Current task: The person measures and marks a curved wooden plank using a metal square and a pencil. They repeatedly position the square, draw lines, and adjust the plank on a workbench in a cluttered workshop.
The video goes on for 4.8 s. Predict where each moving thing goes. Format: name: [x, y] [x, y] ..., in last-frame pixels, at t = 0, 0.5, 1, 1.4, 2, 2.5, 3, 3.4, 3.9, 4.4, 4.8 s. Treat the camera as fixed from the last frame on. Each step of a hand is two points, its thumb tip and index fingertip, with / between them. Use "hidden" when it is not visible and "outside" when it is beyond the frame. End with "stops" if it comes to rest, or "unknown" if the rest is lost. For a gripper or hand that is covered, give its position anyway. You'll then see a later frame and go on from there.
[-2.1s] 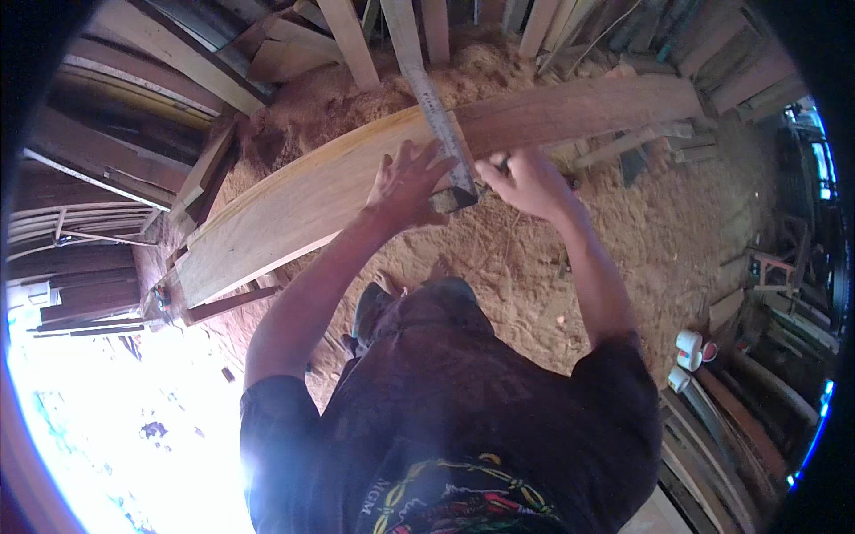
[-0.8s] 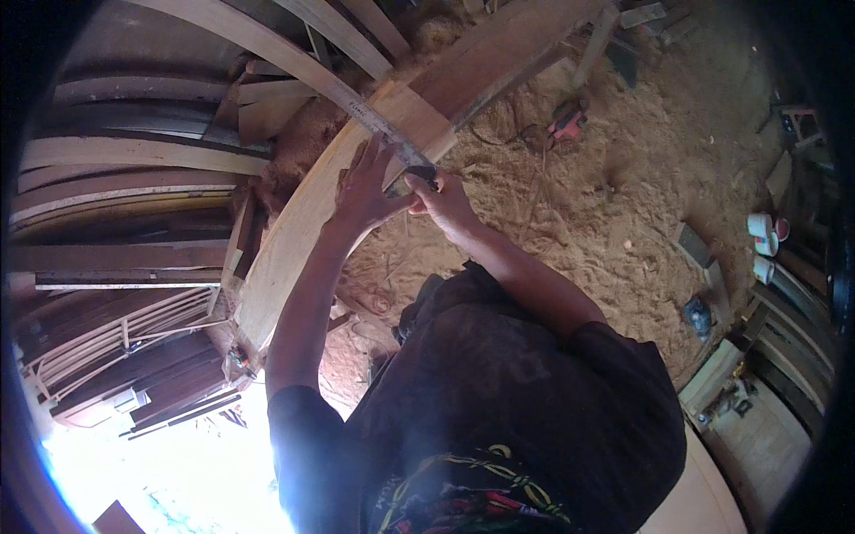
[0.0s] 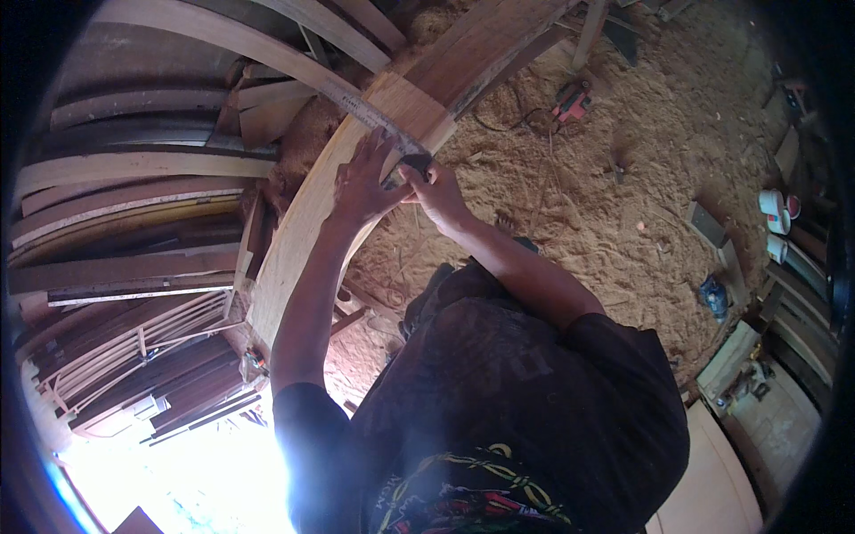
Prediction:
metal try square with red handle: [382, 125] [381, 125] [381, 124] [381, 124] [388, 127] [375, 117] [378, 116] [376, 116] [379, 117] [380, 140] [322, 251]
dark pencil: hidden hidden hidden hidden [432, 174] [414, 94] [443, 125] [365, 70] [450, 141] [511, 146] [405, 141]
left hand: [414, 189]/[394, 134] [413, 189]/[395, 137] [412, 191]/[395, 135] [413, 189]/[396, 135] [417, 187]/[397, 133] [420, 188]/[404, 135] [425, 189]/[406, 137] [423, 190]/[407, 136] [423, 192]/[405, 138] [414, 198]/[389, 174] [347, 286]/[338, 271]
right hand: [403, 166]/[402, 170] [405, 165]/[404, 169] [405, 165]/[404, 168] [406, 165]/[404, 167] [413, 170]/[415, 168] [399, 94]/[401, 96] [423, 129]/[423, 127] [352, 76]/[373, 82] [430, 142]/[428, 136] [501, 140]/[496, 143] [392, 142]/[391, 141]

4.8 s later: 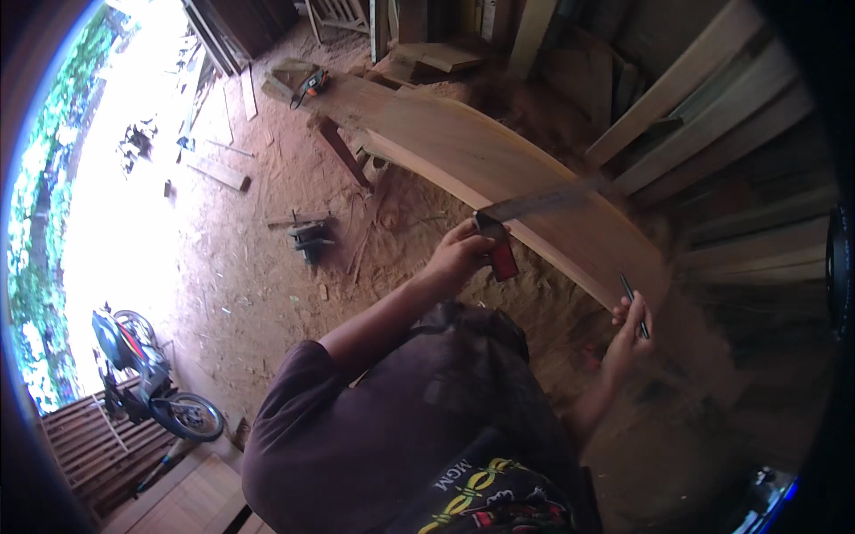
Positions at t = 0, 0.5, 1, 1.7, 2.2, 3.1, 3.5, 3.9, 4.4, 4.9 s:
metal try square with red handle: [524, 207] [444, 141] [459, 130] [465, 131] [466, 130] [466, 142] [463, 136] [461, 138] [459, 141] [369, 131]
dark pencil: [636, 307] [522, 170] [523, 157] [521, 159] [523, 157] [424, 112] [427, 97] [419, 99] [444, 80] [507, 132]
left hand: [489, 239]/[497, 221] [412, 171]/[419, 165] [430, 160]/[438, 163] [428, 159]/[434, 157] [429, 160]/[435, 158] [433, 161]/[438, 158] [430, 159]/[434, 156] [427, 158]/[431, 154] [428, 161]/[433, 160] [345, 168]/[354, 165]
right hand: [637, 299]/[632, 290] [521, 162]/[518, 162] [533, 141]/[523, 150] [536, 142]/[525, 151] [537, 142]/[526, 151] [413, 113]/[421, 118] [417, 102]/[425, 105] [408, 104]/[415, 108] [431, 86]/[441, 87] [499, 126]/[494, 126]

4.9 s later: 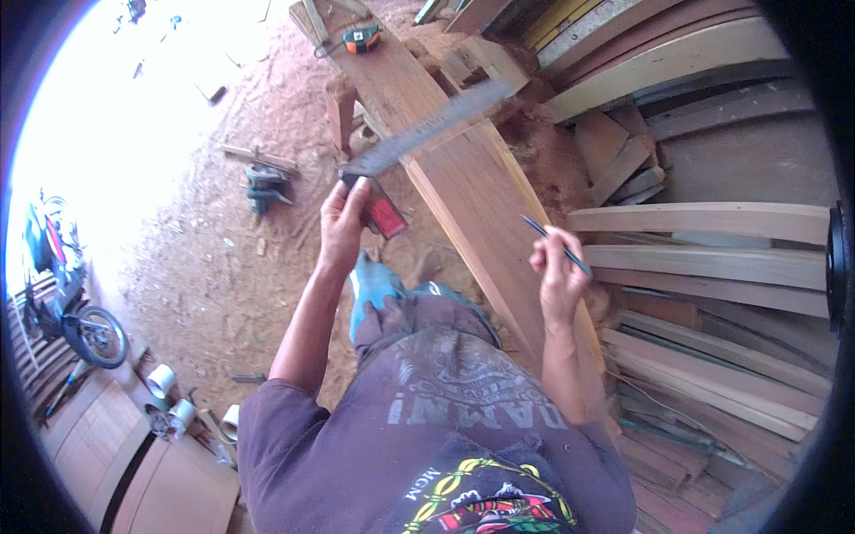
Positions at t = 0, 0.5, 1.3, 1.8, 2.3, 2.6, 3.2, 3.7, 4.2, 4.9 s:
metal try square with red handle: [405, 143] [415, 90] [443, 89] stops
dark pencil: [557, 246] [538, 309] [527, 297] [504, 299] [540, 379] [554, 429] [554, 428] hidden hidden hidden
orange and black tape measure: [361, 39] [361, 39] [340, 61] [469, 285] [491, 296] [505, 282] [499, 269] [433, 231] [383, 126] [394, 126]
left hand: [363, 184]/[373, 181] [372, 105]/[365, 111] [349, 42]/[360, 49] [457, 304]/[470, 266] [454, 286]/[468, 263] [453, 253]/[472, 245] [446, 245]/[447, 238] [432, 240]/[435, 233] [398, 131]/[398, 129] [408, 134]/[398, 128]
right hand: [554, 237]/[546, 229] [541, 292]/[541, 280] [509, 273]/[523, 268] [470, 293]/[480, 288] [525, 363]/[530, 361] [556, 404]/[560, 406] [557, 403]/[559, 409] [555, 412]/[559, 415] [565, 415]/[568, 418] [569, 412]/[571, 415]

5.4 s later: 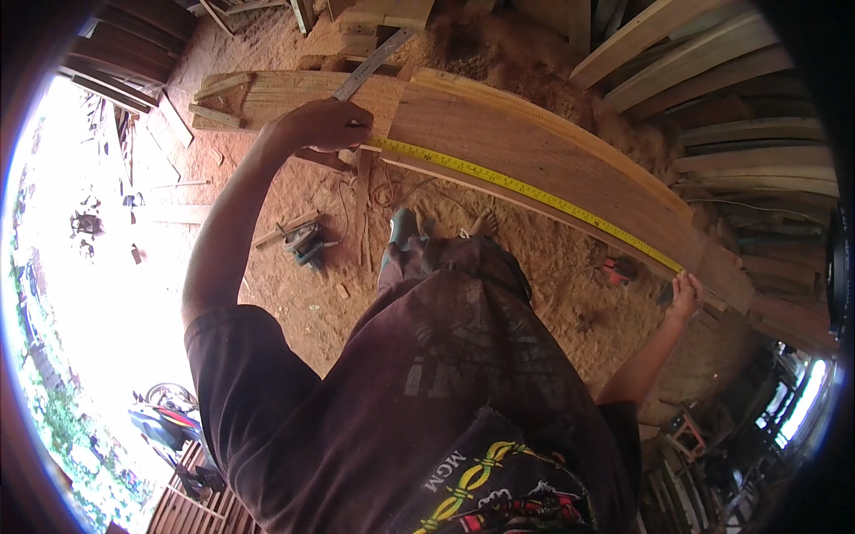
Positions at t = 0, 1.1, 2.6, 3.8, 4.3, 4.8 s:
orange and black tape measure: [353, 133] [360, 132] [366, 130] [376, 133] [388, 135] [386, 135]
left hand: [365, 135]/[354, 138] [372, 135]/[359, 137] [378, 132]/[378, 134] [399, 135]/[380, 132] [416, 140]/[380, 140] [415, 141]/[379, 138]

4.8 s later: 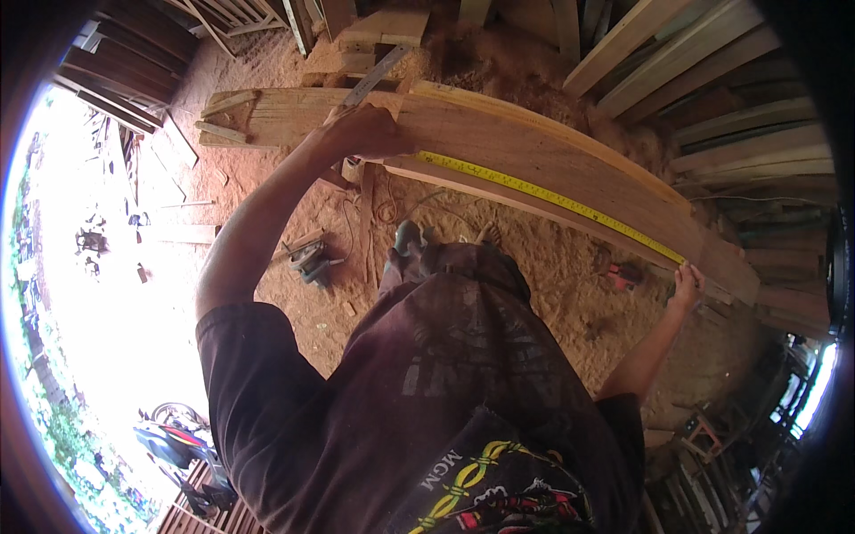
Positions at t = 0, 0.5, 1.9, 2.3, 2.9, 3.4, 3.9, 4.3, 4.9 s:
dark pencil: hidden hidden [561, 206] [600, 305] [592, 279] [628, 257] [677, 224] [727, 183] [612, 194]
orange and black tape measure: [387, 147] [387, 146] [303, 148] [301, 140] [297, 127] [295, 116] stops
reddish-brown wooden plank: [558, 174] [558, 174] [558, 174] [558, 174] [596, 197] [600, 239] [625, 220] [679, 175] [562, 179]
left hand: [416, 150]/[381, 150] [414, 149]/[381, 150] [319, 141]/[311, 148] [312, 95]/[291, 87] [474, 207]/[525, 136] [493, 297]/[526, 225] [557, 301]/[558, 224] [573, 299]/[570, 235] [376, 215]/[363, 209]
right hand: [685, 263]/[689, 266] [685, 263]/[690, 265] [520, 196]/[520, 194] [591, 282]/[588, 280] [594, 261]/[586, 258] [581, 269]/[571, 254] [649, 231]/[653, 219] [675, 211]/[691, 190] [592, 242]/[599, 187]

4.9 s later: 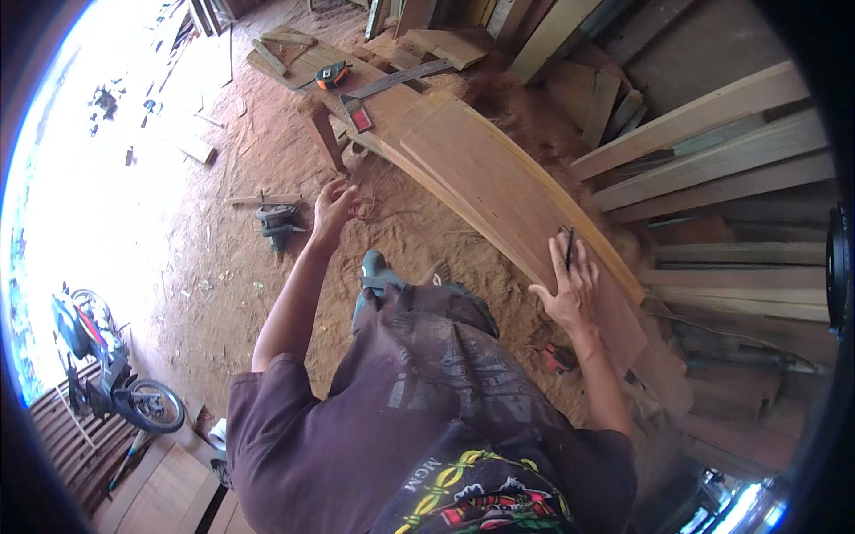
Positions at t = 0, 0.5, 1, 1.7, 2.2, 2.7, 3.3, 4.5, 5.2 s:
metal try square with red handle: [381, 84] [382, 84] [354, 106] [468, 162] [466, 166] [465, 165] [458, 177] [470, 169] [469, 164]
dark pencil: [569, 248] [587, 253] [546, 189] [561, 208] [558, 185] [522, 148] [462, 141] [498, 104] [491, 225]
left hand: [353, 187]/[345, 180] [368, 114]/[336, 116] [336, 143]/[342, 139] [463, 205]/[466, 198] [464, 198]/[471, 198] [463, 197]/[470, 198] [463, 198]/[468, 196] [466, 206]/[470, 209] [459, 222]/[464, 216]
right hand: [535, 288]/[559, 236] [553, 302]/[574, 235] [499, 251]/[528, 180] [543, 195]/[546, 171] [561, 180]/[551, 159] [516, 143]/[508, 135] [447, 141]/[449, 153] [480, 111]/[489, 115] [461, 236]/[472, 209]

